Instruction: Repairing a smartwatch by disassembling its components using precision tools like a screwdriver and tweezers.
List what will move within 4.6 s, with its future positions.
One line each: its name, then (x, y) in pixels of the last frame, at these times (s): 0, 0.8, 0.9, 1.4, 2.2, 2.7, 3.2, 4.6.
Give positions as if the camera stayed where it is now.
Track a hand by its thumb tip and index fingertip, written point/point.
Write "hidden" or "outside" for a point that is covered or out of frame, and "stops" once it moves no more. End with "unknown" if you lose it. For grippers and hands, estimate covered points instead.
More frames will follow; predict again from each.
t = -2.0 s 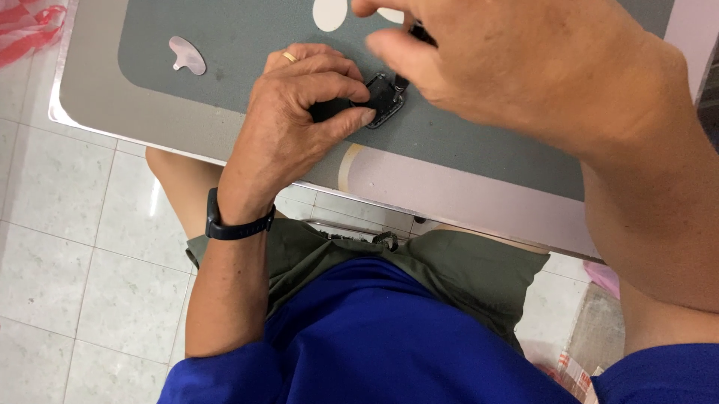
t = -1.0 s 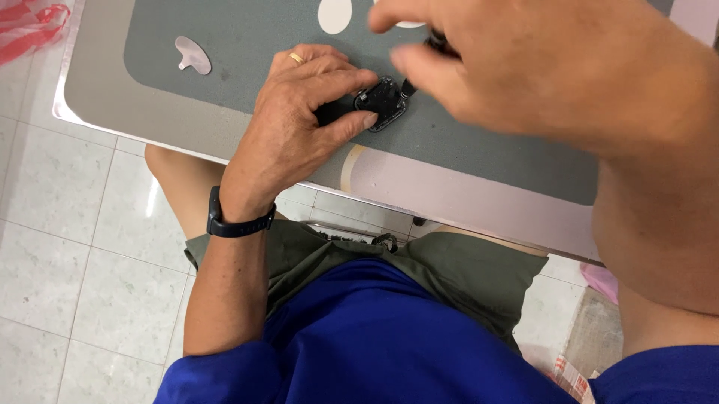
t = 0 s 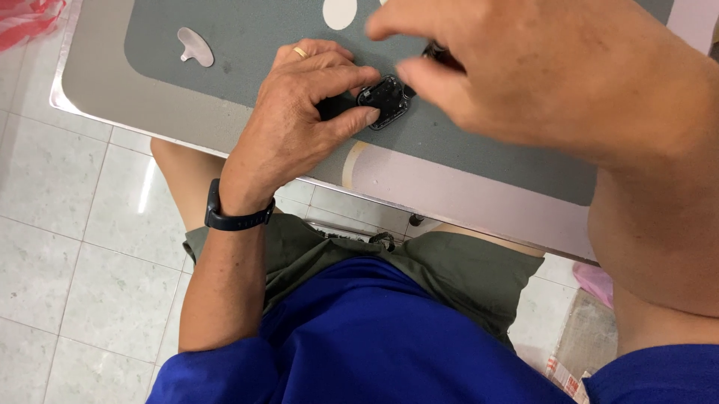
black smartwatch case with ribbon cable: (385, 101) (385, 104) (384, 106) (384, 108) (390, 117) (391, 117) (387, 118) (379, 122)
black precision screwdriver: (434, 54) (440, 78) (456, 76) (441, 98) (463, 96) (461, 91) (458, 85) (462, 82)
left hand: (379, 112)/(380, 81) (371, 101)/(378, 86) (367, 97)/(378, 84) (371, 104)/(382, 82) (400, 139)/(403, 83) (405, 144)/(400, 85) (415, 152)/(395, 88) (399, 159)/(384, 97)
right hand: (412, 51)/(387, 36) (429, 71)/(394, 41) (425, 64)/(406, 39) (434, 87)/(409, 67) (437, 95)/(428, 61) (430, 85)/(396, 75) (433, 92)/(408, 14) (425, 74)/(417, 9)

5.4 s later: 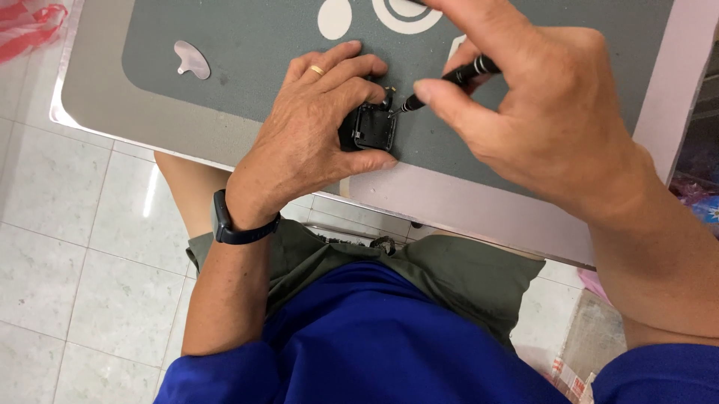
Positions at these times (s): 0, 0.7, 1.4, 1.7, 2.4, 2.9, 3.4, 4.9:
black precision screwdriver: (458, 76) (452, 81) (475, 56) (483, 50) outside outside outside (464, 160)
left hand: (394, 165)/(381, 101) (394, 163)/(379, 102) (398, 162)/(383, 89) (392, 116)/(382, 83) outside outside (366, 152)/(370, 90) (375, 157)/(382, 91)
right hand: (435, 81)/outside (426, 81)/(407, 1) (467, 63)/outside (466, 53)/outside outside outside outside/(562, 51) (475, 155)/(493, 142)

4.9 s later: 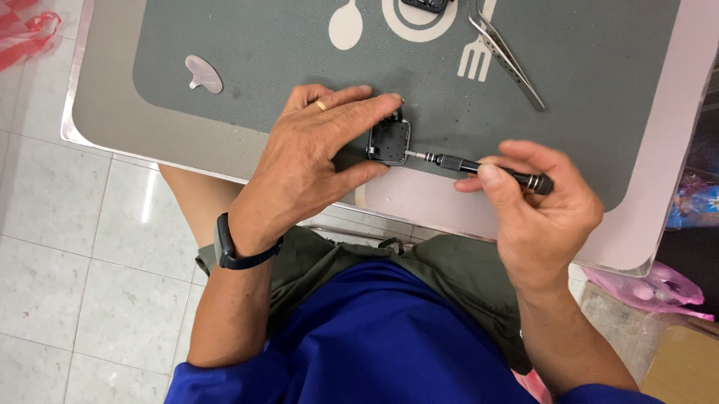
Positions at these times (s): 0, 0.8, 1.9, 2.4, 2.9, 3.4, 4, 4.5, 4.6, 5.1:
black precision screwdriver: (475, 168) (474, 178) (477, 174) (557, 174) (547, 144) (507, 166) (491, 176) (498, 172) (501, 173) (489, 174)
left hand: (386, 166)/(394, 103) (386, 162)/(398, 107) (392, 163)/(400, 121) (400, 162)/(400, 109) (409, 168)/(400, 120) (406, 174)/(410, 122) stops
right hand: (486, 163)/(504, 149) (495, 172)/(520, 149) (494, 167)/(520, 148) (550, 155)/(615, 111) (506, 141)/(501, 146) (476, 152)/(467, 155) (459, 160)/(456, 160) (469, 158)/(461, 158) (468, 159)/(461, 158) (459, 160)/(453, 162)

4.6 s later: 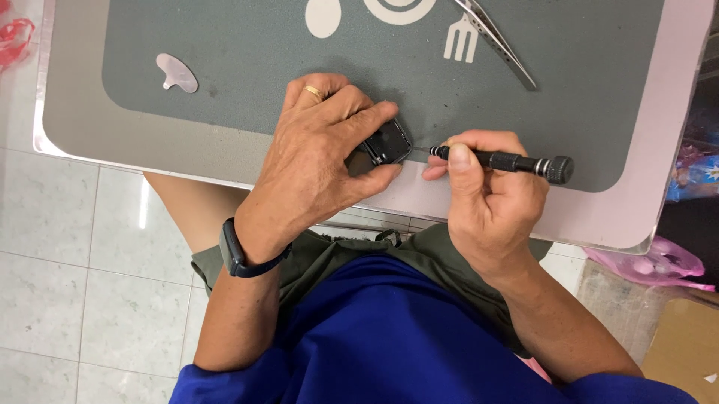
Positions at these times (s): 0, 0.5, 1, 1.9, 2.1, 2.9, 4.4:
black smartwatch case with ribbon cable: (388, 140) (387, 141) (387, 140) (386, 140) (387, 139) (385, 140) (365, 149)
black precision screwdriver: (494, 160) (483, 161) (473, 167) (479, 165) (476, 167) (473, 166) (455, 144)
left hand: (399, 163)/(397, 109) (399, 162)/(397, 110) (399, 163)/(398, 108) (397, 160)/(397, 110) (397, 160)/(396, 110) (396, 162)/(395, 114) (396, 163)/(345, 128)
right hand: (460, 148)/(453, 146) (451, 149)/(444, 152) (441, 153)/(436, 152) (449, 150)/(440, 151) (445, 154)/(441, 151) (445, 150)/(439, 155) (396, 154)/(412, 119)

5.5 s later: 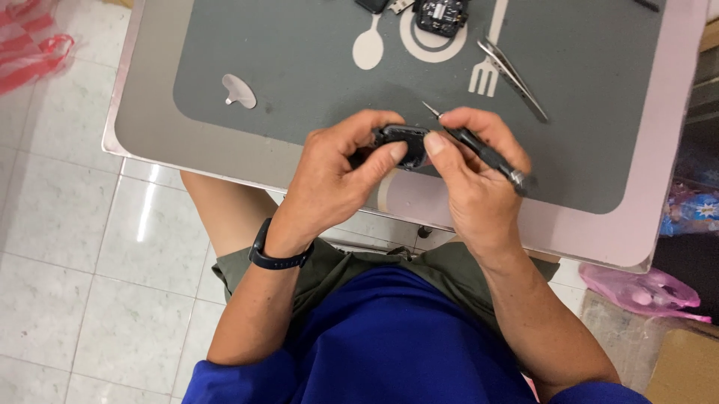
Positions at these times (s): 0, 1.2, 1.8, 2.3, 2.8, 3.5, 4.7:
black smartwatch case with ribbon cable: (401, 145) (398, 145) (381, 107) (380, 118) (385, 138) stops
black precision screwdriver: (479, 148) (455, 170) (464, 171) (473, 171) (442, 172) stops
left hand: (402, 146)/(404, 133) (393, 141)/(406, 122) (364, 120)/(372, 72) (370, 129)/(379, 83) (391, 150)/(395, 116) (381, 137)/(394, 112) (373, 135)/(390, 106)
right hand: (432, 139)/(442, 126) (419, 157)/(422, 136) unknown

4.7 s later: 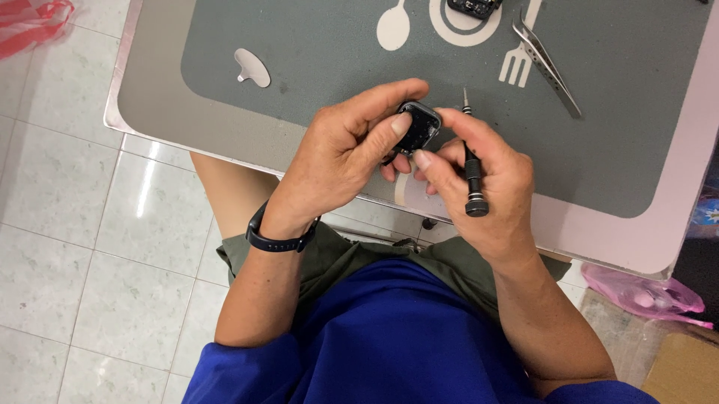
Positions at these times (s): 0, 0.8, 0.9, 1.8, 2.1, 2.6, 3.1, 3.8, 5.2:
black smartwatch case with ribbon cable: (413, 128) (409, 116) (411, 117) (424, 123) (429, 129) (437, 126) (435, 132) (427, 118) (418, 88)
black precision screwdriver: (472, 164) (472, 164) (472, 163) (485, 166) (481, 164) (486, 160) (481, 166) (485, 165) (593, 269)
left hand: (406, 122)/(425, 90) (399, 113)/(414, 82) (400, 114)/(415, 84) (404, 134)/(424, 77) (403, 149)/(432, 78) (416, 144)/(434, 95) (419, 137)/(434, 109) (410, 116)/(424, 91) (435, 118)/(405, 70)
right hand: (421, 157)/(435, 117) (433, 150)/(431, 132) (430, 151)/(431, 132) (446, 139)/(435, 127) (430, 142)/(430, 131) (448, 134)/(437, 138) (438, 146)/(431, 147) (449, 138)/(436, 143) (545, 274)/(538, 246)

